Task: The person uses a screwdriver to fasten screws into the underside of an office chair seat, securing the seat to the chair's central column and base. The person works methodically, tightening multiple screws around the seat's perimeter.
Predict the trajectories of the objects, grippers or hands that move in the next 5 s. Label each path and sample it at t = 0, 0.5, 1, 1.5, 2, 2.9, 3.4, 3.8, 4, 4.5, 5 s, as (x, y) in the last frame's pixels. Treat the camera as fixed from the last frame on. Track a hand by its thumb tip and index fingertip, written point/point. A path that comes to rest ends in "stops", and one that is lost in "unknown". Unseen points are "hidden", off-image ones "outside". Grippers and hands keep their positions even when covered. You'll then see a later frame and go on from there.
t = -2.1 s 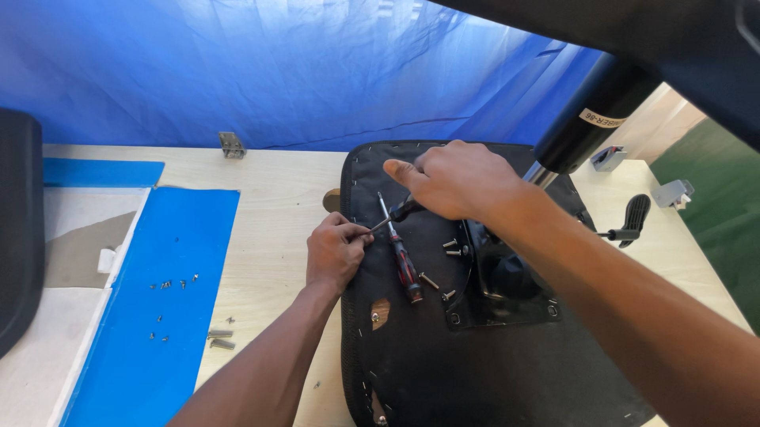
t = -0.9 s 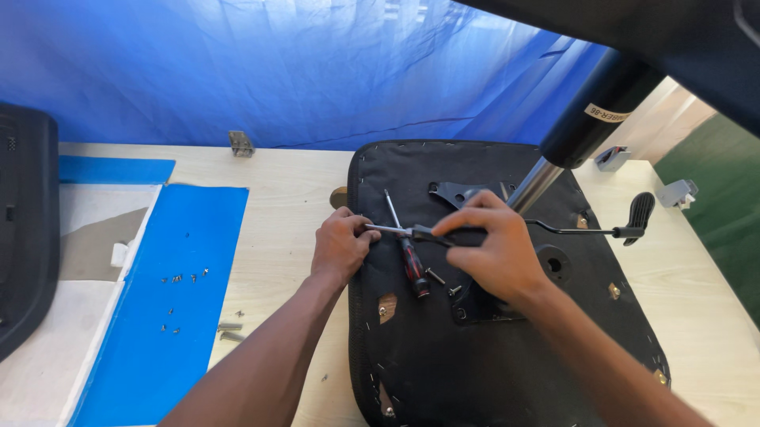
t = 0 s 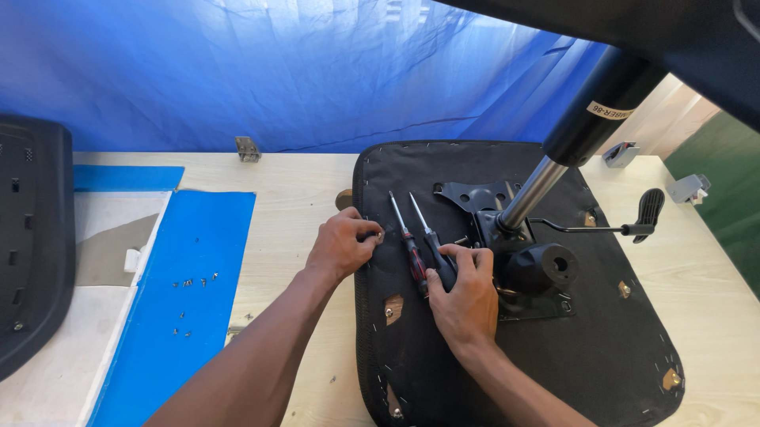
red and black screwdriver: (411, 247) (411, 247) (411, 246) (416, 239) (432, 220) (416, 207) (405, 202) (399, 194) (395, 199) (388, 204) (389, 191)
right hand: (429, 270)/(443, 250) (429, 269)/(443, 259) (407, 290)/(432, 272) (424, 266)/(441, 257) (439, 228)/(452, 221) (422, 204)/(434, 181) (406, 177)/(419, 173) (404, 164)/(412, 164) (403, 184)/(396, 192) (379, 176)/(404, 169) (388, 200)/(391, 180)

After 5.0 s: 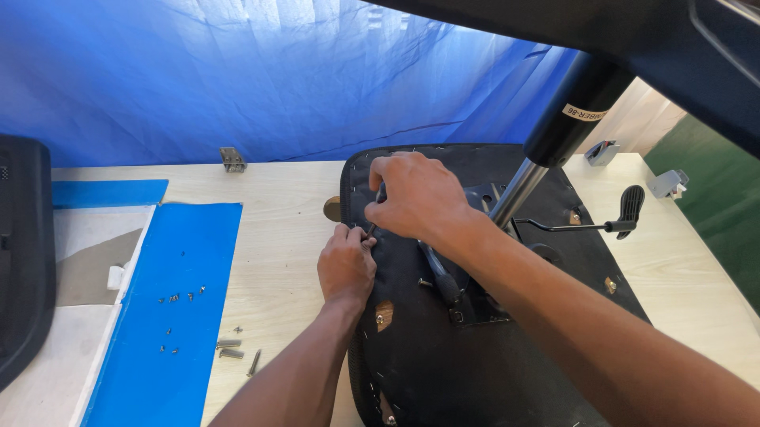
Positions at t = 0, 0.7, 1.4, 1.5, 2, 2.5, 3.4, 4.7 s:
right hand: (379, 208)/(382, 188) (373, 196)/(376, 166) (384, 191)/(377, 165) (381, 192)/(378, 165) (380, 182)/(380, 149) (377, 182)/(375, 155) (403, 174)/(406, 149) (381, 193)/(385, 171)

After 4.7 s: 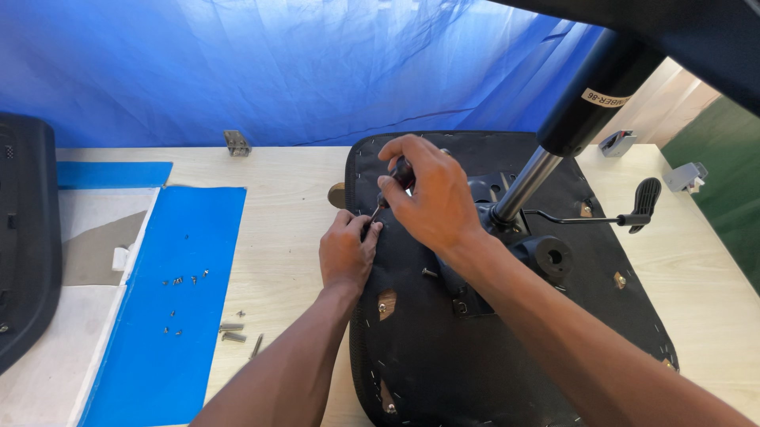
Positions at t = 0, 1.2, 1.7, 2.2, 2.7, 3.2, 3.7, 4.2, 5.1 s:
right hand: (384, 180)/(388, 158) (383, 169)/(390, 139) (382, 159)/(387, 133) (374, 166)/(389, 148) (386, 170)/(381, 141) (369, 177)/(364, 168) (391, 149)/(407, 156) (368, 165)/(380, 154) (381, 180)/(372, 152)

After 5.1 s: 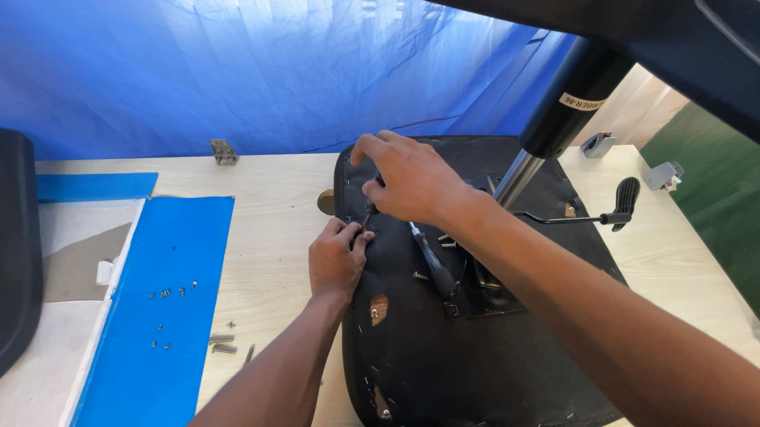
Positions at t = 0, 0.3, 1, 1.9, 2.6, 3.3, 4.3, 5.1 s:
right hand: (372, 186)/(361, 159) (350, 211)/(368, 157) (355, 175)/(377, 171) (363, 184)/(369, 168) (357, 174)/(393, 159) (367, 164)/(394, 169) (361, 198)/(394, 185) (373, 173)/(396, 174)

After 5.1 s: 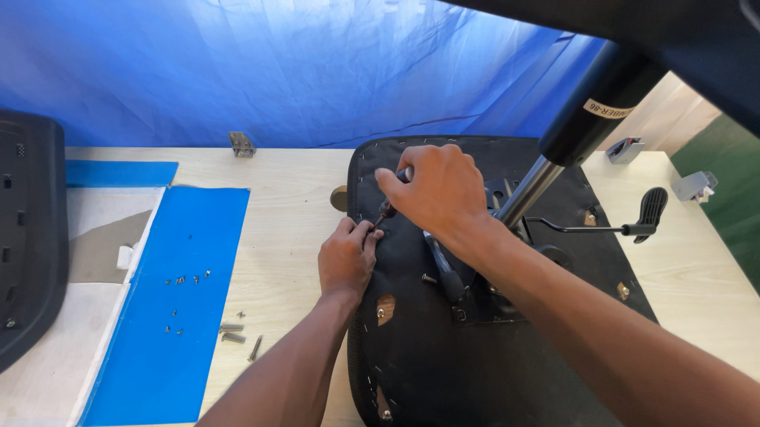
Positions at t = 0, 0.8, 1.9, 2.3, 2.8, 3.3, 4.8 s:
right hand: (382, 173)/(405, 175) (390, 189)/(400, 166) (391, 193)/(398, 165) (391, 188)/(407, 179) (388, 173)/(414, 180) (377, 177)/(399, 138) (375, 164)/(403, 165)

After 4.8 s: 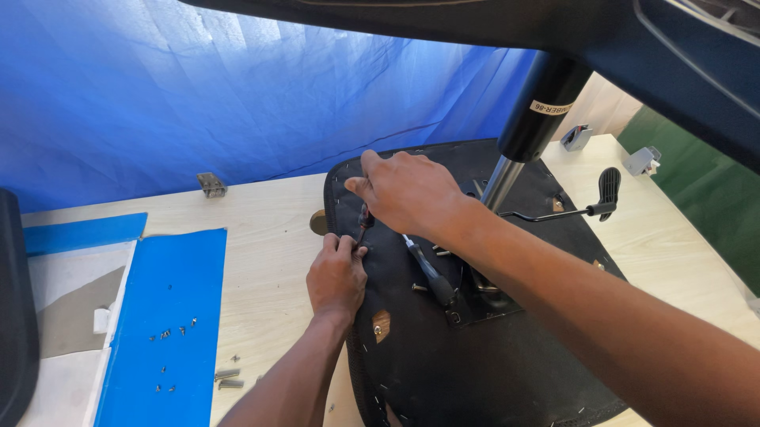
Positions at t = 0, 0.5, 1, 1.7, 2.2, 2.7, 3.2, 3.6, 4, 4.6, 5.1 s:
right hand: (352, 184)/(379, 180) (349, 195)/(370, 183) (350, 198)/(368, 191) (352, 194)/(371, 174) (348, 187)/(386, 184) (355, 203)/(371, 192) (351, 223)/(342, 188) (355, 205)/(362, 186) (349, 203)/(373, 191) (356, 207)/(348, 171) (358, 193)/(365, 194)

